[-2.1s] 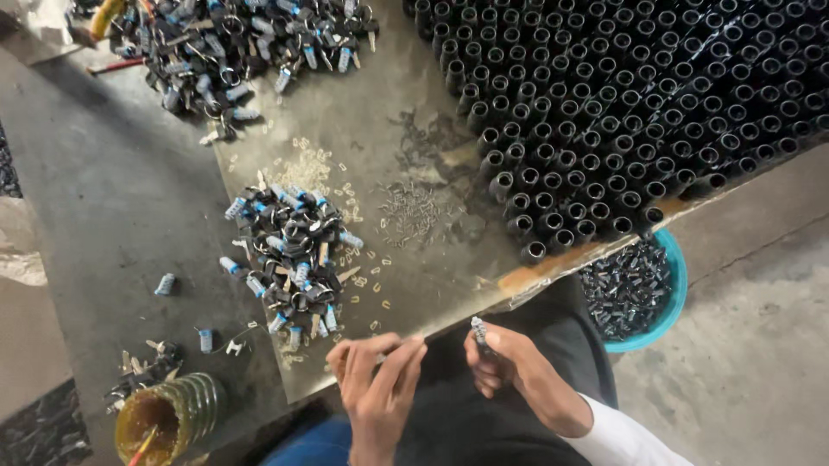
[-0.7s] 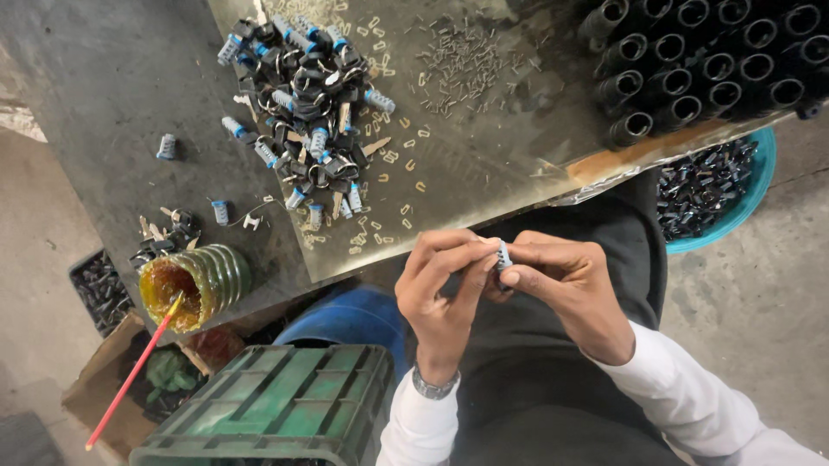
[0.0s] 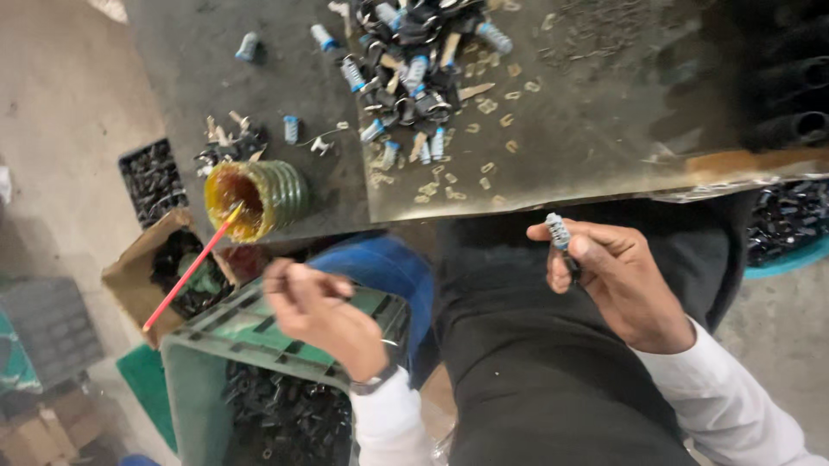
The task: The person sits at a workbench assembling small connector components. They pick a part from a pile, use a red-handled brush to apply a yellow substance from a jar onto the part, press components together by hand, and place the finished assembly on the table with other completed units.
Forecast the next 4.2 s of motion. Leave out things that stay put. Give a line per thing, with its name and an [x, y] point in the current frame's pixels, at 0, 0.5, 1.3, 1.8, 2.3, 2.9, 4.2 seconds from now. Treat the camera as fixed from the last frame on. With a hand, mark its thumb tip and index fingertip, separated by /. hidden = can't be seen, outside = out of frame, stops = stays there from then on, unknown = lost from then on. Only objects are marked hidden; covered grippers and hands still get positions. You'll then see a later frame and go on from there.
red-handled brush: [192, 269] [174, 280] [434, 257] [388, 257] [399, 271] [422, 242] [171, 260]
gray lock cylinder with key: [558, 233] [546, 239] [540, 250] [546, 252] [558, 249] [543, 251] hidden
left hand: [301, 264]/[293, 255] [159, 277]/[173, 261] [408, 257]/[425, 249] [347, 262]/[368, 253] [359, 270]/[373, 263] [389, 239]/[406, 236] [376, 174]/[362, 167]
right hand: [575, 240]/[538, 231] [563, 247]/[528, 236] [557, 262]/[526, 249] [562, 264]/[529, 248] [573, 262]/[543, 247] [554, 265]/[525, 246] [699, 256]/[711, 239]

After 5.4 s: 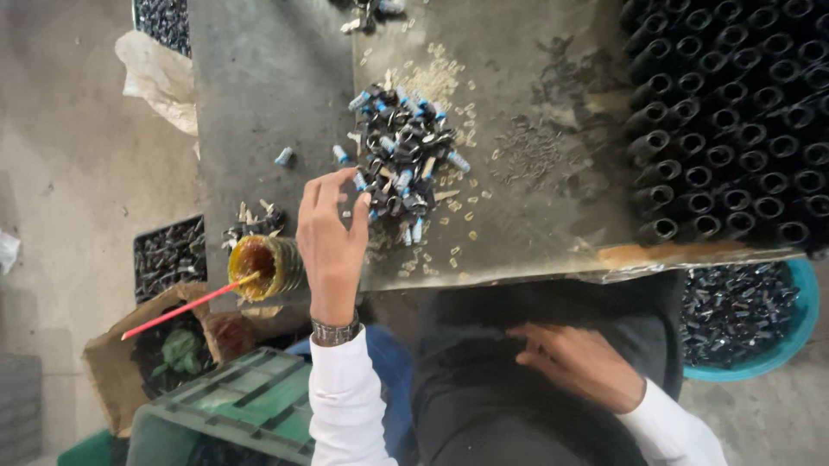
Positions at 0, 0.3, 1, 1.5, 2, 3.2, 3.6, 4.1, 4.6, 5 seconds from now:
gray lock cylinder with key: hidden hidden [474, 296] [539, 324] [534, 305] [522, 278] [510, 259] [504, 247] [546, 250] [552, 310]
left hand: [362, 194]/[349, 170] [372, 221]/[360, 192] [458, 293]/[446, 278] [504, 233]/[498, 200] [479, 296]/[481, 288] [468, 287]/[467, 277] [464, 263]/[467, 257] [437, 244]/[448, 254] [434, 266]/[437, 265] [481, 304]/[481, 294]
right hand: [520, 360]/[507, 327] [515, 363]/[506, 332] [496, 339]/[509, 291] [537, 333]/[526, 345] [518, 314]/[506, 318] [490, 290]/[491, 290] [484, 272]/[487, 268] [492, 253]/[507, 248] [524, 269]/[519, 260] [561, 323]/[552, 304]

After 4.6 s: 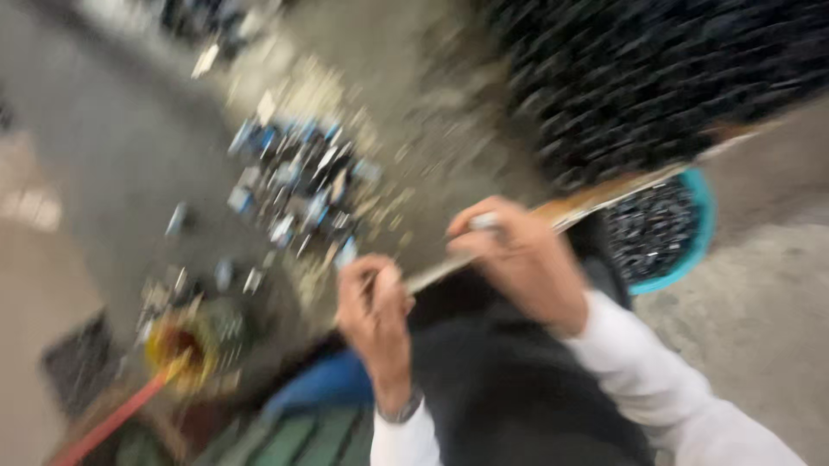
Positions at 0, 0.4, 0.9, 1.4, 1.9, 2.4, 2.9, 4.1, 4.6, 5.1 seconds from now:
red-handled brush: [123, 412] [123, 412] [123, 412] [123, 412] [123, 412] [123, 412] [89, 426] [381, 337] [355, 343] [110, 437]
gray lock cylinder with key: [484, 223] [509, 277] [492, 302] [491, 304] [495, 303] [480, 318] [466, 325] [488, 305] [485, 306] hidden
left hand: [385, 274]/[387, 272] [442, 295]/[439, 286] [474, 308]/[468, 298] [480, 312]/[472, 308] [488, 311]/[475, 310] [382, 336]/[378, 326] [92, 413]/[104, 401] [359, 342]/[371, 333] [325, 355]/[339, 343] [120, 441]/[108, 453]
right hand: [471, 247]/[463, 240] [521, 285]/[507, 271] [497, 316]/[502, 293] [496, 312]/[509, 298] [499, 311]/[513, 302] [482, 314]/[492, 302] [478, 318]/[474, 299] [491, 317]/[507, 291] [494, 319]/[510, 296] unknown

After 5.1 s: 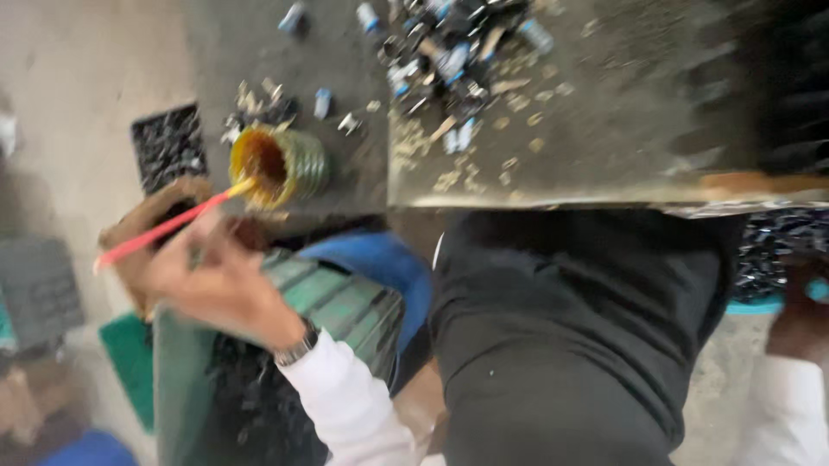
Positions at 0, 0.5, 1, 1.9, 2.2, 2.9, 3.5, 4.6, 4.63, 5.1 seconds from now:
red-handled brush: [175, 224] [191, 243] [191, 243] [191, 243] [191, 243] [191, 243] [191, 243] [191, 243] [191, 243] [181, 260]
gray lock cylinder with key: [451, 138] [451, 138] [395, 121] [610, 256] [599, 262] [585, 248] [585, 248] [561, 231] [563, 230] [536, 254]
left hand: [183, 231]/[171, 237] [477, 140]/[432, 112] [404, 127]/[386, 120] [558, 215]/[564, 198] [549, 241]/[545, 234] [571, 251]/[566, 245] [567, 247]/[566, 244] [288, 238]/[282, 231] [266, 240]/[253, 231] [180, 251]/[192, 240]

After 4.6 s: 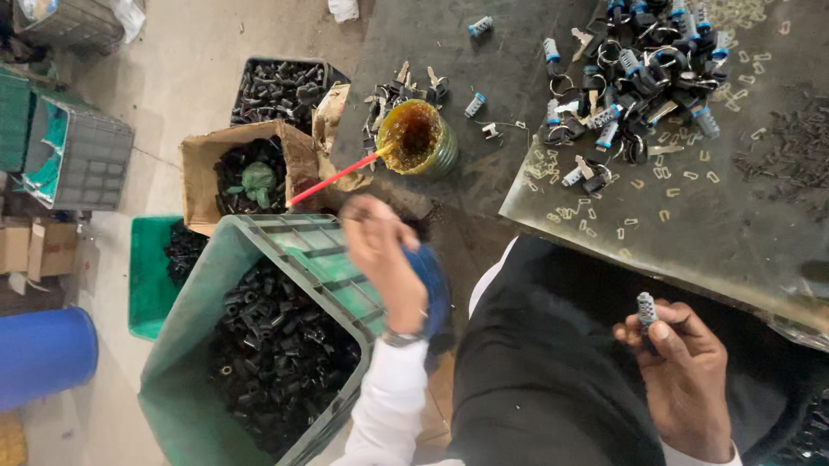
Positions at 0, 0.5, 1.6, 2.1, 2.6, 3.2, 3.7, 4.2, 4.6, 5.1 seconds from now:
red-handled brush: [341, 173] [328, 195] [571, 283] [360, 216] [345, 162] [345, 162] [345, 162] [345, 162] hidden hidden
gray lock cylinder with key: [646, 309] [618, 321] [649, 336] [726, 370] hidden hidden hidden hidden hidden hidden
gray lock cylinder with key: [606, 133] [606, 133] [606, 133] [606, 133] [606, 133] [544, 157] [645, 337] [703, 367] [686, 326] [670, 324]
gray lock cylinder with key ring: [573, 175] [573, 175] [573, 175] [573, 175] [573, 175] [548, 190] [530, 186] stops
left hand: [385, 207]/[373, 196] [333, 187]/[342, 182] [558, 269]/[559, 271] [348, 217]/[355, 216] [528, 217]/[518, 203] [556, 158]/[550, 147] [679, 277]/[695, 255] [711, 307]/[741, 270] [637, 284]/[650, 275] [618, 305]/[606, 306]
right hand: [655, 327]/[655, 318] [632, 338]/[629, 333] [660, 354]/[663, 351] [736, 390]/[743, 378] outside [645, 342]/[670, 326] [623, 333]/[608, 332] [727, 375]/[674, 363] [694, 338]/[672, 322] [682, 336]/[671, 327]

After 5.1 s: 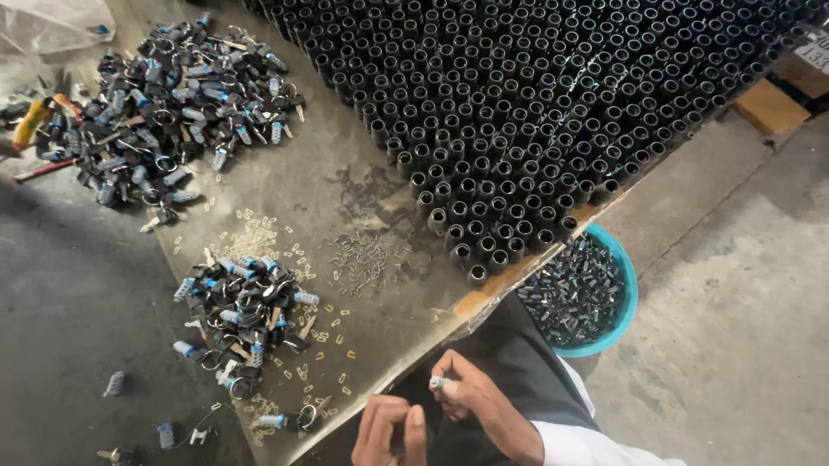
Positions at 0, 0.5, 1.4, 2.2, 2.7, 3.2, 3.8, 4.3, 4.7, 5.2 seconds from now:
left hand: [413, 407]/[408, 417] [399, 405]/[404, 411] [391, 415]/[404, 431] [406, 411]/[417, 428] [399, 409]/[401, 402] [407, 406]/[405, 399] [403, 408]/[402, 398] stops
right hand: [445, 387]/[440, 385] [449, 386]/[441, 387] [436, 398]/[440, 388] [460, 378]/[445, 397] [448, 384]/[439, 401] [436, 392]/[431, 391] [450, 388]/[440, 388] [447, 395]/[439, 392] stops

